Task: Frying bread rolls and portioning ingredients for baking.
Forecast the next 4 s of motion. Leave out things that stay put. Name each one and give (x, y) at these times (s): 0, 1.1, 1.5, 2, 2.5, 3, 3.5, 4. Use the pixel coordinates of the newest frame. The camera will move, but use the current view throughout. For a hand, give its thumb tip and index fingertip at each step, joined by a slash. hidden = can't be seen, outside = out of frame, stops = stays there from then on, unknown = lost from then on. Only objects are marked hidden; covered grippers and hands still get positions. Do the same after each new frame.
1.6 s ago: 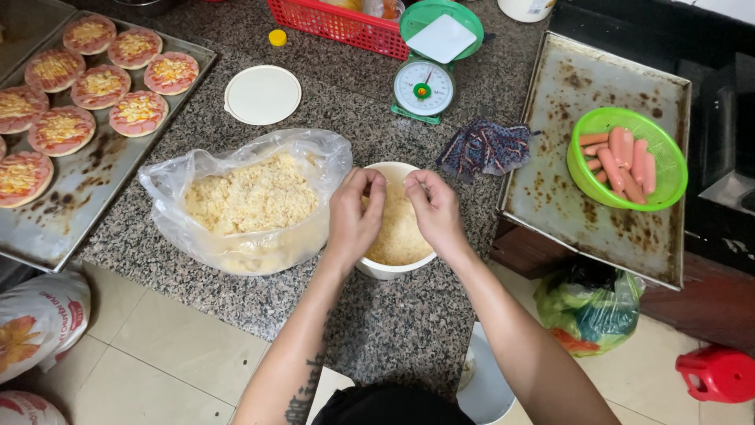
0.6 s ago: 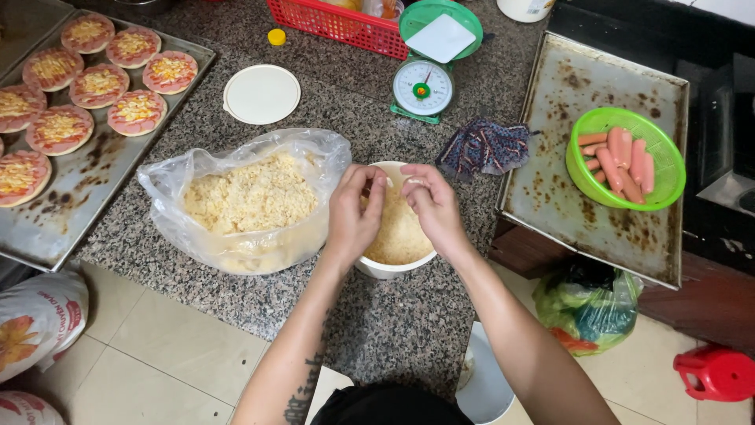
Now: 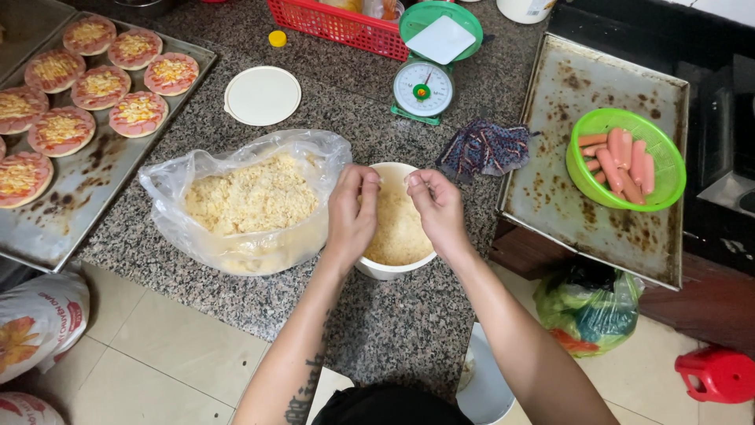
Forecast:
small lump of pale cheese: (410, 181) (429, 184) (415, 189) (408, 193) (417, 192) (418, 190) (420, 190) (402, 195)
left hand: (372, 176)/(375, 181) (382, 185)/(380, 184) (385, 190)/(381, 179) (381, 182)/(386, 178) (390, 188)/(387, 186) (384, 184)/(384, 184) (378, 184)/(375, 185) (391, 188)/(387, 186)
right hand: (412, 179)/(405, 180) (417, 177)/(411, 180) (402, 189)/(408, 172) (411, 194)/(404, 167) (399, 189)/(395, 187) (397, 191)/(398, 183) (399, 193)/(405, 182) (403, 197)/(403, 164)

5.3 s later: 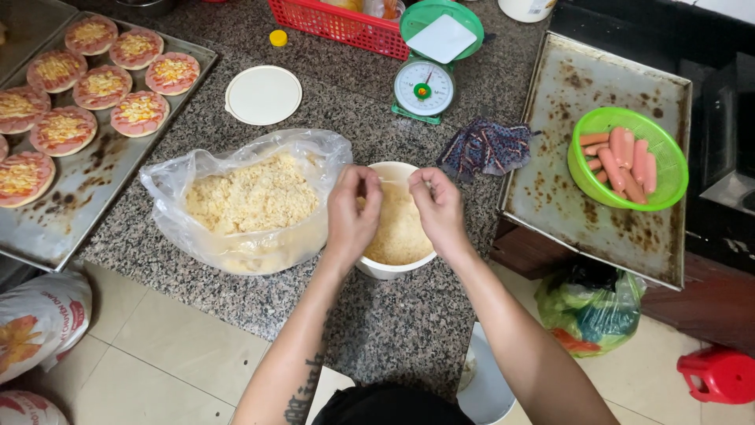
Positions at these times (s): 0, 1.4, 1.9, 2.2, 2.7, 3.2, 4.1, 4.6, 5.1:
small lump of pale cheese: (427, 185) (407, 189) (421, 191) (417, 194) (419, 191) (418, 193) (416, 191) (419, 193) (427, 187)
left hand: (375, 177)/(373, 182) (384, 182)/(385, 180) (385, 182)/(383, 183) (387, 185)/(384, 184) (386, 184)/(386, 182) (392, 191)/(389, 188) (391, 188)/(386, 189) (392, 187)/(390, 187) (371, 180)/(371, 182)
right hand: (409, 185)/(405, 183) (412, 189)/(403, 168) (403, 185)/(399, 182) (397, 190)/(392, 186) (401, 186)/(397, 183) (401, 188)/(397, 187) (398, 189)/(395, 186) (403, 186)/(399, 186) (414, 178)/(409, 179)

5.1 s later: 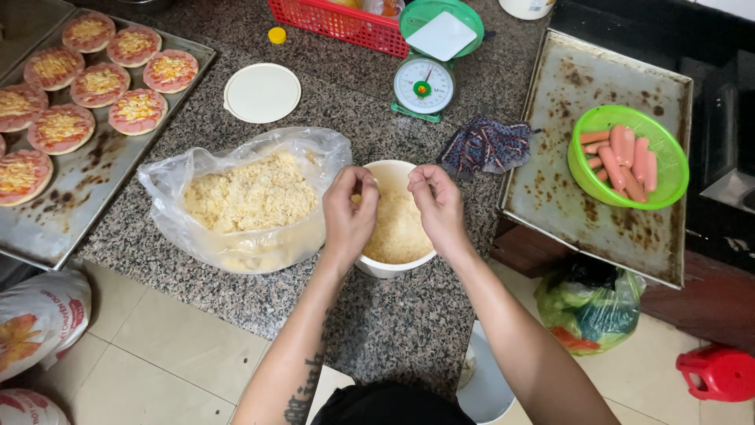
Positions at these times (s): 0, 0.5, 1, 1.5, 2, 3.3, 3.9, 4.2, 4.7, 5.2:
small lump of pale cheese: (427, 185) (408, 197) (396, 183) (417, 186) (418, 188) (407, 191) (395, 182) (417, 189) stops
left hand: (370, 178)/(370, 180) (396, 193)/(392, 178) (386, 183)/(385, 180) (382, 180)/(385, 176) (386, 183)/(386, 180) (382, 182)/(382, 179) (385, 183)/(385, 180) (388, 187)/(387, 183) (386, 186)/(385, 182) (392, 192)/(383, 192)
right hand: (414, 176)/(409, 178) (412, 186)/(410, 161) (403, 186)/(394, 175) (405, 188)/(405, 181) (400, 187)/(396, 183) (408, 185)/(395, 183) (404, 187)/(400, 170) (401, 186)/(396, 184) stops

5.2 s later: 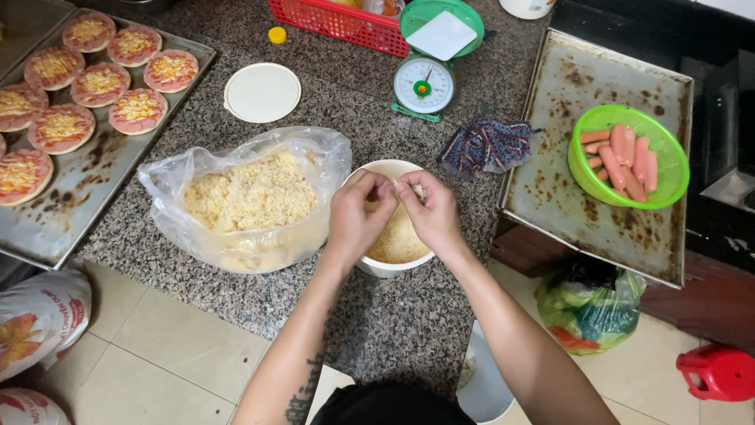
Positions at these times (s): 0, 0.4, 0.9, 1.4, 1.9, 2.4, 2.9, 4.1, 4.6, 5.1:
small lump of pale cheese: (418, 190) (429, 183) (413, 190) (428, 185) (411, 187) (404, 192) (393, 183) (416, 190) stops
left hand: (393, 191)/(384, 192) (375, 176)/(373, 179) (384, 183)/(385, 182) (367, 172)/(370, 178) (389, 190)/(384, 181) (388, 184)/(388, 181) (387, 185)/(386, 181) (390, 185)/(387, 184) (385, 180)/(383, 178) (381, 179)/(379, 179)
right hand: (400, 186)/(399, 184) (414, 175)/(412, 177) (394, 193)/(390, 172) (410, 179)/(405, 175) (411, 192)/(407, 163) (410, 187)/(412, 155) (410, 188)/(404, 165) (401, 186)/(396, 187) (399, 188)/(403, 175) (405, 183)/(399, 185)

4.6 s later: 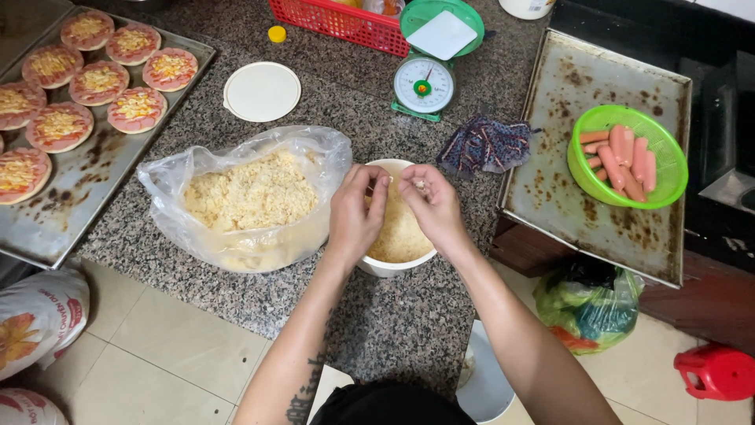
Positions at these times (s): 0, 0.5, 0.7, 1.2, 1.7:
left hand: (385, 180)/(383, 178) (381, 179)/(379, 178) (377, 180)/(378, 179) (409, 203)/(398, 186) (383, 178)/(382, 179)
right hand: (399, 188)/(402, 175) (405, 183)/(399, 185) (405, 182)/(401, 184) (419, 180)/(404, 161) (406, 185)/(397, 177)

